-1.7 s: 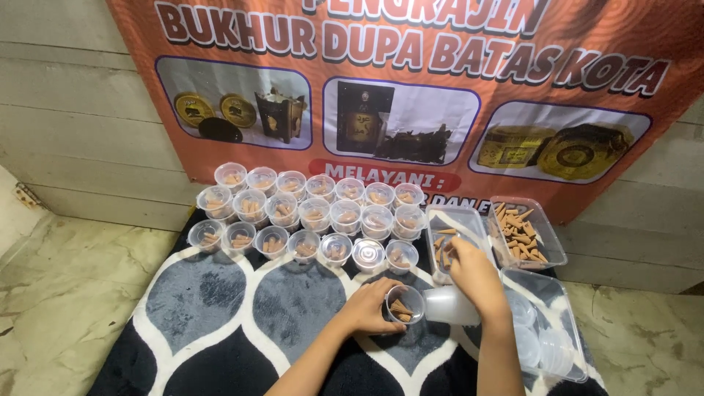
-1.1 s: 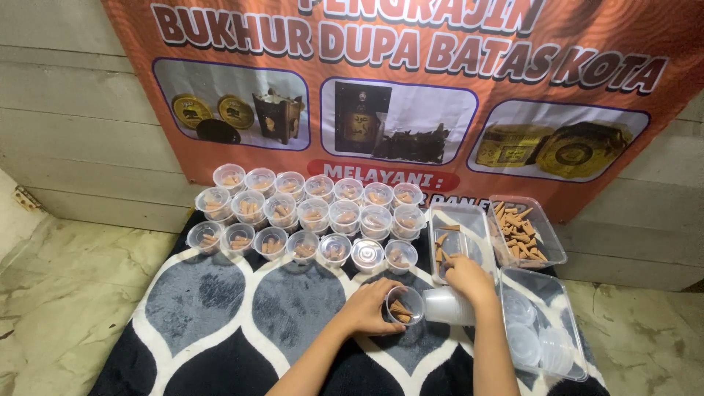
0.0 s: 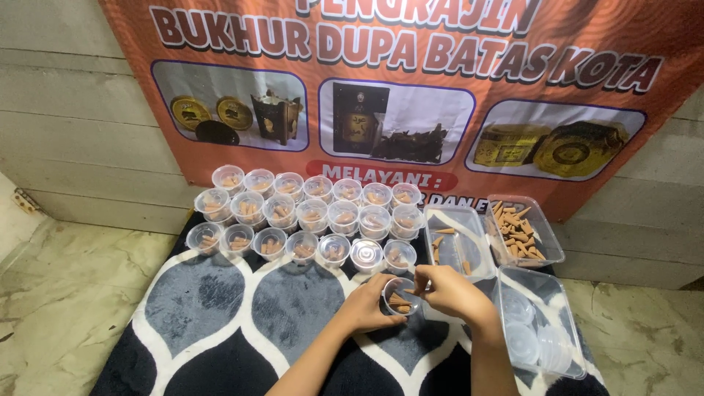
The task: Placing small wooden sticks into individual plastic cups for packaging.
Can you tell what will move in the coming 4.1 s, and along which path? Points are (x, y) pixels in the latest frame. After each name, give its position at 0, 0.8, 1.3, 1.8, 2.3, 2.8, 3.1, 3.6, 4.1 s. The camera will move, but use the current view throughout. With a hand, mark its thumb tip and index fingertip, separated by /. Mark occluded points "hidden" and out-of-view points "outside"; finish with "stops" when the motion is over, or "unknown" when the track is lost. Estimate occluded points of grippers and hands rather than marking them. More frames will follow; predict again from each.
small brown incense cone: hidden hidden hidden (442, 263) (445, 256) (452, 256) (413, 298) hidden hidden
right hand: (431, 293)/(421, 295) (454, 274)/(440, 269) (448, 272)/(441, 276) (439, 270)/(435, 266) (440, 259)/(440, 269) (452, 264)/(444, 257) (429, 293)/(417, 292) (497, 285)/(491, 287) (508, 304)/(513, 311)

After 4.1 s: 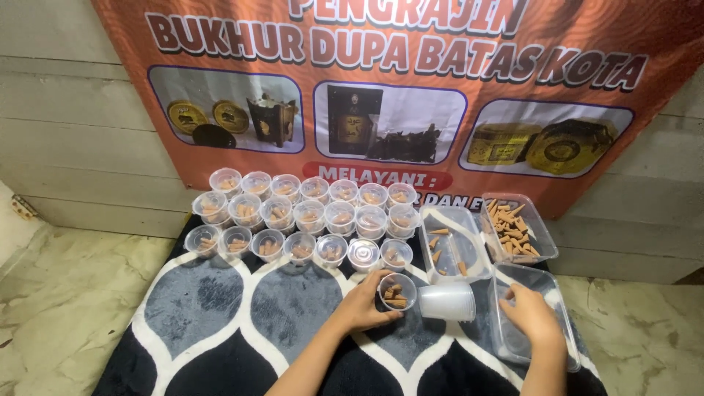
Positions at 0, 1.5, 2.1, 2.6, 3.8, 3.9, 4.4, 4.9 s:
clear plastic cup with incense cones: (396, 294) (386, 288) (383, 288) (386, 292) (381, 290) (383, 291) (384, 292) (388, 286)
left hand: (400, 317)/(395, 275) (398, 306)/(382, 271) (377, 274)/(374, 265) (384, 278)/(384, 277) (379, 276)/(376, 270) (386, 280)/(380, 272) stops
right hand: (502, 300)/(508, 307) (400, 280)/(408, 258) (396, 280)/(390, 268) (395, 279)/(386, 272) (390, 285)/(395, 282) (392, 284)/(399, 281) (391, 282)/(388, 269) (404, 281)/(400, 271)

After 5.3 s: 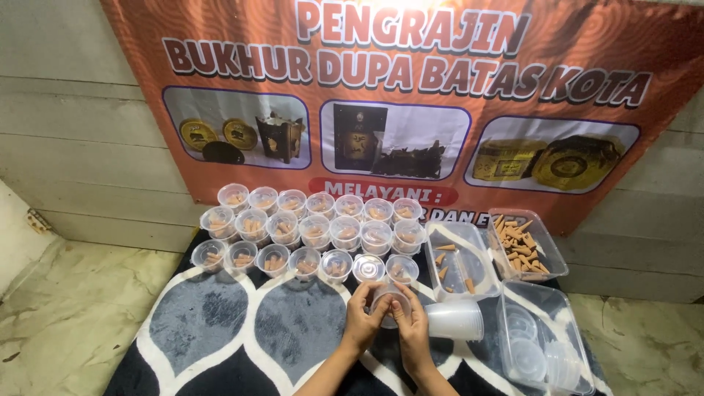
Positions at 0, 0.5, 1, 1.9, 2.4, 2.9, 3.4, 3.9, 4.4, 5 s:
clear plastic cup with incense cones: (388, 307) (394, 303) (389, 308) (389, 301) (390, 307) (400, 303) (393, 301) (403, 302) (393, 305) (403, 300)
clear round plastic lid: (388, 303) (394, 299) (389, 303) (389, 298) (390, 302) (400, 298) (394, 297) (404, 297) (393, 302) (405, 297)
left hand: (389, 296)/(386, 289) (394, 303)/(391, 285) (387, 297)/(388, 287) (382, 293)/(383, 285) (389, 297)/(383, 286) (397, 301)/(394, 295) (389, 297)/(385, 288) (400, 307)/(393, 291) (388, 298)/(388, 289) (398, 306)/(393, 285)
right hand: (393, 302)/(395, 283) (415, 299)/(408, 282) (391, 304)/(403, 286) (401, 302)/(407, 297) (394, 305)/(397, 286) (416, 299)/(419, 286) (398, 301)/(403, 283) (411, 299)/(415, 284) (396, 302)/(402, 286) (410, 298)/(415, 283)

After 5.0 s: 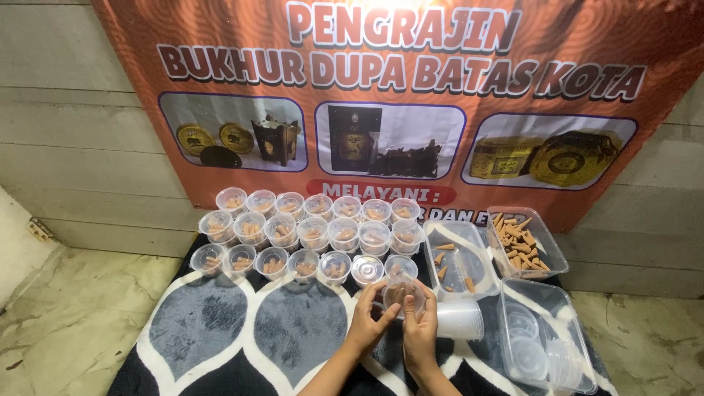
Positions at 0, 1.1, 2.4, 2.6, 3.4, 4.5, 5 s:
clear plastic cup with incense cones: (403, 299) (401, 303) (382, 305) (382, 297) (382, 303) stops
clear round plastic lid: (404, 296) (402, 299) (382, 301) (382, 292) (383, 299) stops
left hand: (397, 305)/(392, 284) (397, 304)/(392, 298) (380, 301)/(376, 281) (379, 297)/(369, 277) (380, 298)/(376, 278) (374, 293)/(373, 286) (384, 296)/(380, 284)
right hand: (409, 297)/(414, 282) (410, 296)/(412, 282) (393, 297)/(394, 286) (399, 291)/(396, 272) (394, 289)/(385, 293) (411, 290)/(391, 285) (398, 287)/(386, 285)

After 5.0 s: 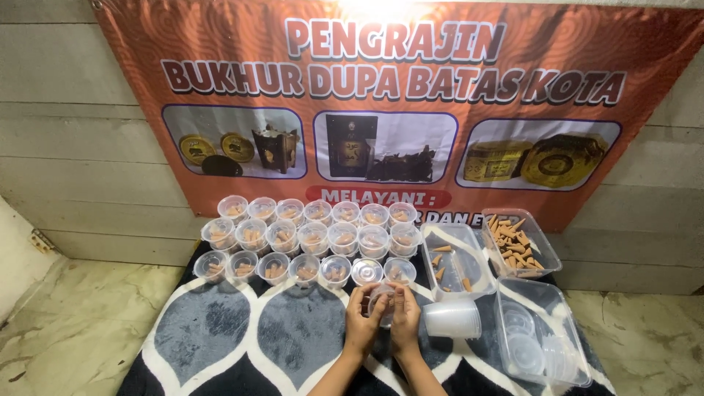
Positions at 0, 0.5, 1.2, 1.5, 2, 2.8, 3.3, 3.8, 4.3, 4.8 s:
clear plastic cup with incense cones: (382, 304) (393, 299) (381, 305) (394, 298) (383, 306) (378, 304) (394, 296) (385, 304) (396, 295) (381, 306)
clear round plastic lid: (382, 299) (393, 295) (381, 300) (394, 295) (383, 301) (378, 300) (394, 292) (384, 300) (396, 292) (381, 301)
left hand: (384, 297)/(380, 286) (391, 301)/(387, 292) (382, 296)/(382, 285) (393, 303)/(389, 291) (374, 293)/(384, 286) (371, 293)/(373, 286) (392, 304)/(386, 292) (378, 296)/(379, 288) (392, 304)/(388, 299) (381, 296)/(379, 292)
right hand: (398, 288)/(386, 286) (421, 288)/(401, 276) (392, 291)/(382, 282) (416, 289)/(406, 273) (388, 291)/(388, 291) (390, 293)/(392, 294) (414, 291)/(403, 275) (391, 292)/(396, 290) (415, 289)/(407, 274) (392, 291)/(393, 286)

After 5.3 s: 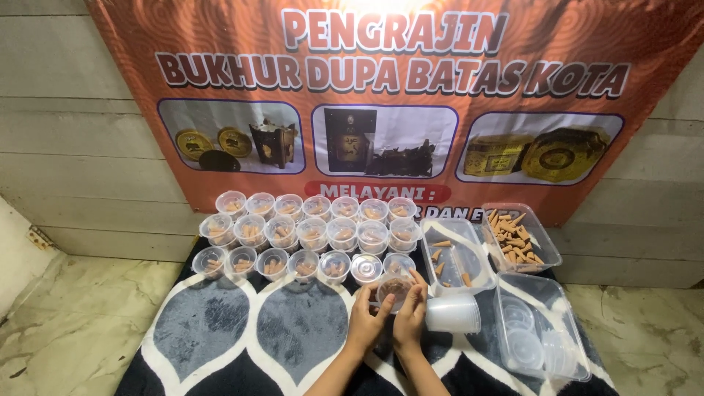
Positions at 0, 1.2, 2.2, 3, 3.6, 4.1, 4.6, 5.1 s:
clear plastic cup with incense cones: (395, 294) (386, 295) (384, 294) (401, 262) stops
clear round plastic lid: (395, 290) (386, 292) (384, 290) (401, 257) stops
left hand: (391, 298)/(384, 289) (379, 290)/(379, 285) (377, 288)/(379, 279) (394, 303)/(390, 276) (388, 299)/(393, 269) (410, 312)/(413, 292) (403, 307)/(401, 320) (415, 328)/(418, 298)
right hand: (420, 286)/(411, 271) (394, 286)/(398, 280) (394, 283)/(397, 283) (406, 284)/(422, 270) (400, 285)/(415, 271) (387, 300)/(411, 278) (392, 290)/(419, 276) (434, 291)/(447, 277)

